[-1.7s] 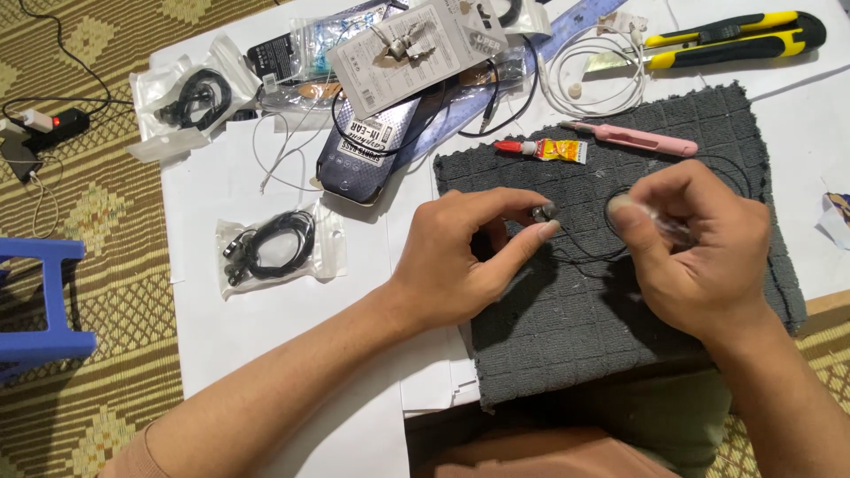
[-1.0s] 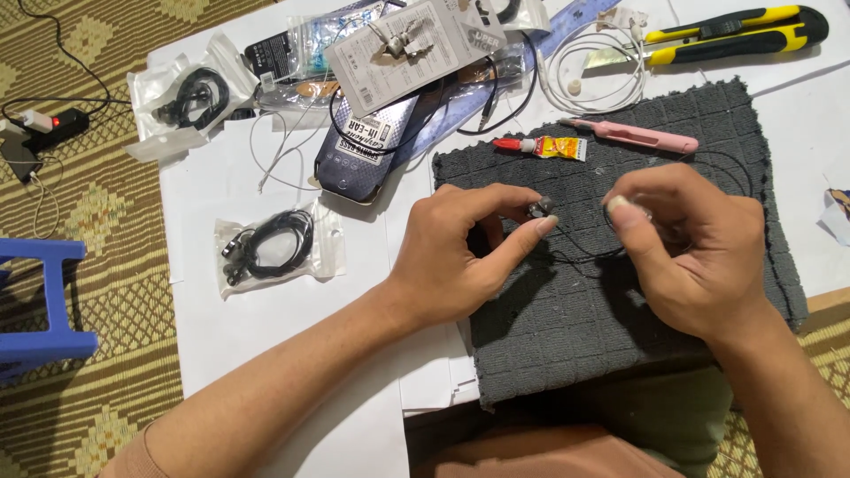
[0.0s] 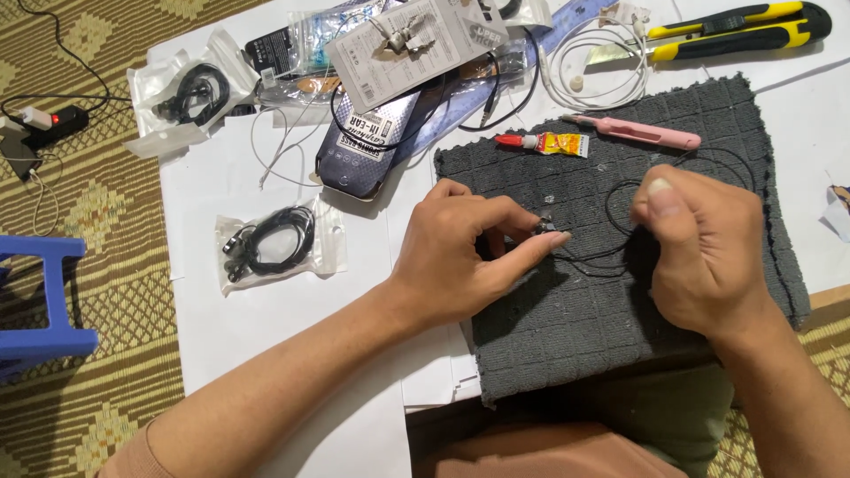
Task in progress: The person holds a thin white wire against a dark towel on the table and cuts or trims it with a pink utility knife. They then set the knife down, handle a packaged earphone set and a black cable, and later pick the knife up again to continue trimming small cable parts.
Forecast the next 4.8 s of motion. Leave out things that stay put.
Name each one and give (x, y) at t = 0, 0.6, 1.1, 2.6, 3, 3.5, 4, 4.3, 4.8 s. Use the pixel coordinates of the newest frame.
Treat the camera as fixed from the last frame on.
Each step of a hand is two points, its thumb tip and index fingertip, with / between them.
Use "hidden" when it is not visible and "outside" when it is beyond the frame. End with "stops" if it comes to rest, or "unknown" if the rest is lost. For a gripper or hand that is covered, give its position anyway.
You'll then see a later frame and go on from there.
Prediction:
black wired earphone: (545, 227) (546, 235) (546, 238) (548, 230) (549, 227) (547, 218) stops
pink utility knife: (637, 131) (637, 131) (637, 131) (637, 131) (637, 131) (637, 131) (623, 138) (661, 113) (588, 225)
left hand: (557, 245)/(535, 242) (556, 250)/(529, 257) (558, 252)/(527, 259) (556, 250)/(541, 241) (553, 246)/(543, 229) (536, 244)/(543, 218) (549, 232)/(536, 217) (549, 232)/(526, 225) (540, 232)/(521, 227)
right hand: (660, 190)/(647, 238) (688, 179)/(657, 230) (663, 193)/(643, 232) (630, 216)/(623, 255) (629, 229)/(624, 259) (640, 167)/(645, 142) (623, 149)/(633, 130) (648, 123)/(671, 105) (584, 246)/(570, 198)

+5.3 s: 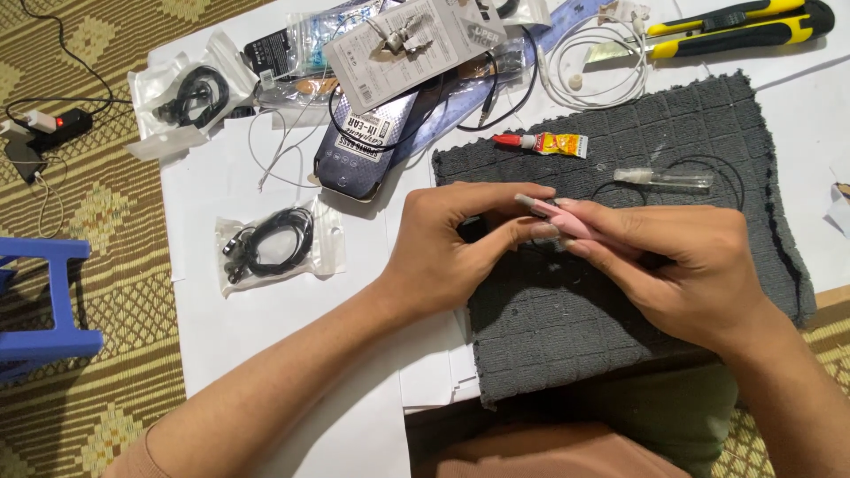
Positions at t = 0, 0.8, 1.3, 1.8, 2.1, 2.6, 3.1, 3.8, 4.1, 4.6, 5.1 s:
black wired earphone: (542, 219) (533, 203) (531, 199) (521, 183) (520, 192) (524, 196) (527, 202) (526, 188) (524, 190) (536, 211) (544, 221)
pink utility knife: (582, 228) (585, 228) (582, 226) (586, 221) (583, 220) (583, 219) (581, 225) (593, 210) (594, 212) (614, 221) (625, 239)
left hand: (536, 233)/(549, 192) (530, 225)/(536, 203) (529, 219)/(533, 203) (520, 206)/(530, 172) (520, 213)/(529, 183) (525, 215)/(532, 186) (524, 221)/(531, 193) (525, 212)/(525, 183) (521, 211)/(524, 183) (511, 224)/(516, 214) (532, 234)/(527, 210)
right hand: (578, 249)/(573, 205) (582, 242)/(575, 201) (576, 242)/(570, 199) (587, 239)/(571, 205) (584, 240)/(570, 204) (584, 237)/(570, 204) (585, 244)/(569, 209) (591, 225)/(580, 192) (593, 224)/(583, 193) (599, 223)/(598, 200) (602, 235)/(601, 222)

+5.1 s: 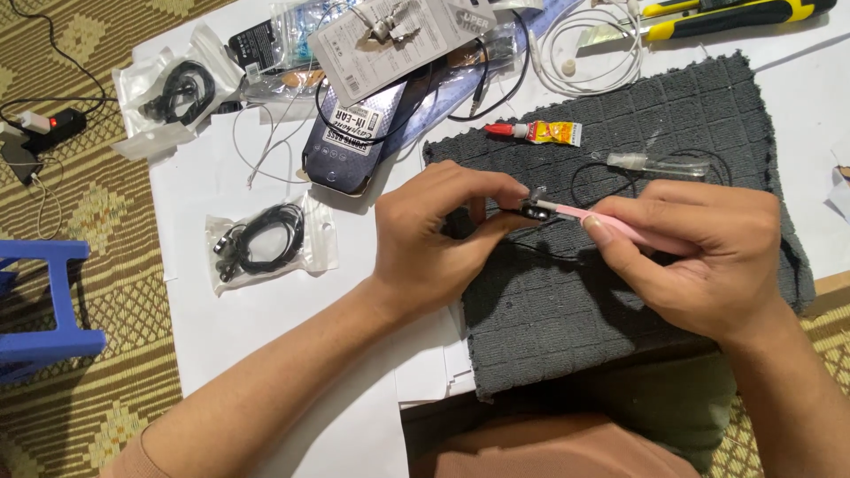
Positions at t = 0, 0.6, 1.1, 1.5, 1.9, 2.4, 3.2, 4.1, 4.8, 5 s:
black wired earphone: (535, 211) (537, 215) (540, 214) (537, 215) (541, 227) (533, 226) (523, 217) (517, 207) (545, 236) (555, 245)
pink utility knife: (618, 227) (615, 228) (590, 212) (589, 223) (581, 227) (579, 227) (565, 224) (566, 235) (639, 189) (645, 187)
left hand: (524, 224)/(518, 200) (503, 219)/(492, 199) (509, 220)/(486, 203) (525, 221)/(491, 164) (532, 241)/(522, 151) (516, 232)/(508, 135) (513, 225)/(497, 138) (503, 214)/(501, 138) (536, 230)/(547, 212) (551, 246)/(563, 223)
right hand: (596, 223)/(595, 210) (593, 225)/(591, 209) (580, 224)/(572, 192) (579, 232)/(568, 201) (573, 239)/(561, 209) (569, 239)/(554, 212) (565, 240)/(551, 211) (562, 247)/(548, 219) (570, 259)/(626, 258) (576, 266)/(619, 247)

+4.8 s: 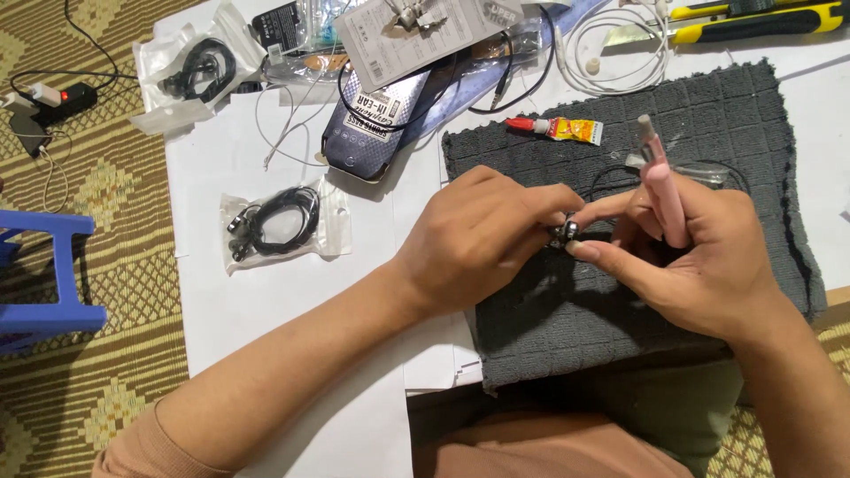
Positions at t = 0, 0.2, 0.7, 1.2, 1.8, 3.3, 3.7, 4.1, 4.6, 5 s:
black wired earphone: (564, 231) (575, 240) (596, 205) (575, 228) (539, 206) (538, 204) (531, 219) stops
pink utility knife: (663, 189) (669, 187) (703, 150) (653, 164) (597, 224) (632, 230) (632, 236) (620, 234) (606, 233) (614, 236)
left hand: (556, 224)/(571, 206) (574, 240)/(587, 217) (582, 255)/(583, 185) (572, 260)/(578, 212) (536, 221)/(541, 195) (516, 212)/(530, 148) (518, 211)/(533, 155) (516, 210)/(533, 180) (515, 213)/(534, 136) (514, 208)/(526, 129)
right hand: (586, 256)/(645, 257) (592, 263)/(638, 246) (604, 232)/(661, 212) (596, 251)/(612, 231) (603, 247)/(598, 265) (616, 233)/(610, 198) (616, 243)/(604, 207) (608, 243)/(597, 205) (594, 239)/(585, 203) (599, 240)/(590, 202)

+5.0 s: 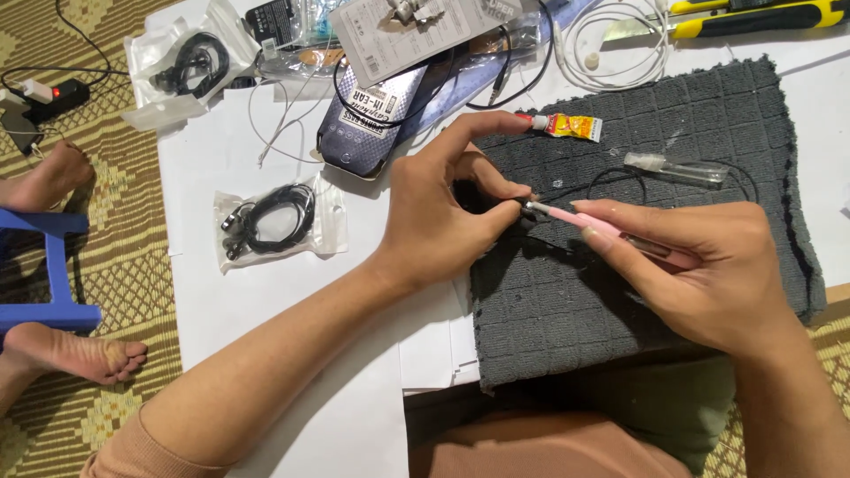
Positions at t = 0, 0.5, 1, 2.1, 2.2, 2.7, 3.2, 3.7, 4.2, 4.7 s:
black wired earphone: (529, 212) (529, 217) (531, 221) (551, 205) (556, 205) (572, 204) (563, 210) (543, 178) (540, 184) (545, 190)
pink utility knife: (614, 234) (613, 239) (607, 239) (631, 176) (640, 174) (672, 163) (657, 174) (616, 221) (607, 229) (597, 224)
left hand: (512, 206)/(525, 124) (514, 207)/(524, 123) (513, 212)/(529, 125) (532, 212)/(552, 151) (533, 217)/(556, 156) (559, 244)/(575, 185) (551, 236)/(574, 197) (524, 205)/(548, 163) (514, 205)/(540, 166) (520, 210)/(542, 177)
right hand: (598, 238)/(589, 199) (600, 243)/(589, 205) (596, 246)/(584, 209) (560, 238)/(569, 208) (565, 237)/(573, 207) (586, 232)/(598, 205) (579, 244)/(585, 205) (611, 217)/(630, 265) (610, 227)/(629, 272) (622, 204)/(631, 273)

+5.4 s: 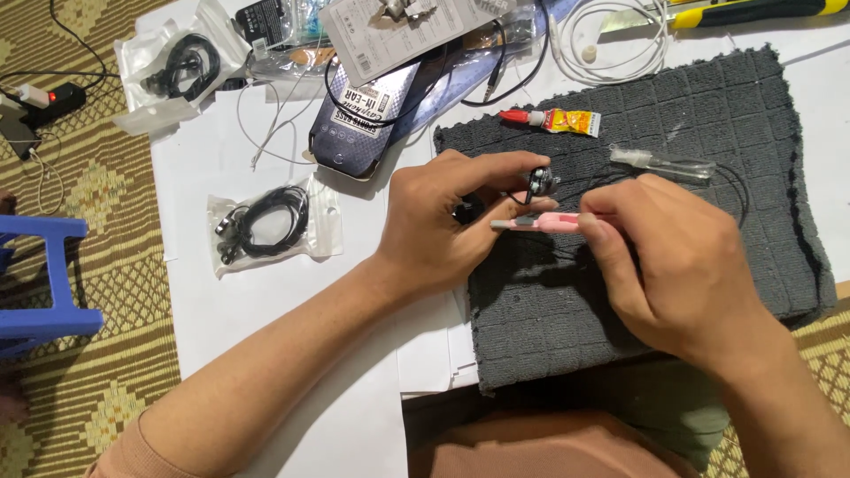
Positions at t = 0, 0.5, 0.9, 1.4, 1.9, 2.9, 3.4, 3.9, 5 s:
black wired earphone: (541, 182) (538, 181) (535, 180) (540, 181) (541, 193) (535, 203) (531, 185) (529, 199) (519, 223)
pink utility knife: (571, 223) (575, 201) (575, 208) (576, 208) (586, 200) (571, 204) (573, 205) (573, 190) (556, 207)
left hand: (523, 206)/(537, 165) (521, 208)/(538, 171) (511, 202)/(534, 165) (518, 204)/(535, 170) (523, 209)/(538, 174) (516, 214)/(538, 185) (510, 207)/(528, 176) (506, 211)/(528, 183) (510, 224)/(526, 206)
right hand: (580, 221)/(590, 221) (587, 203)/(574, 213) (587, 209)/(576, 225) (591, 207)/(585, 236) (603, 194)/(587, 235) (590, 197)/(578, 224) (583, 198)/(574, 207) (580, 190)/(571, 196) (569, 204)/(562, 210)

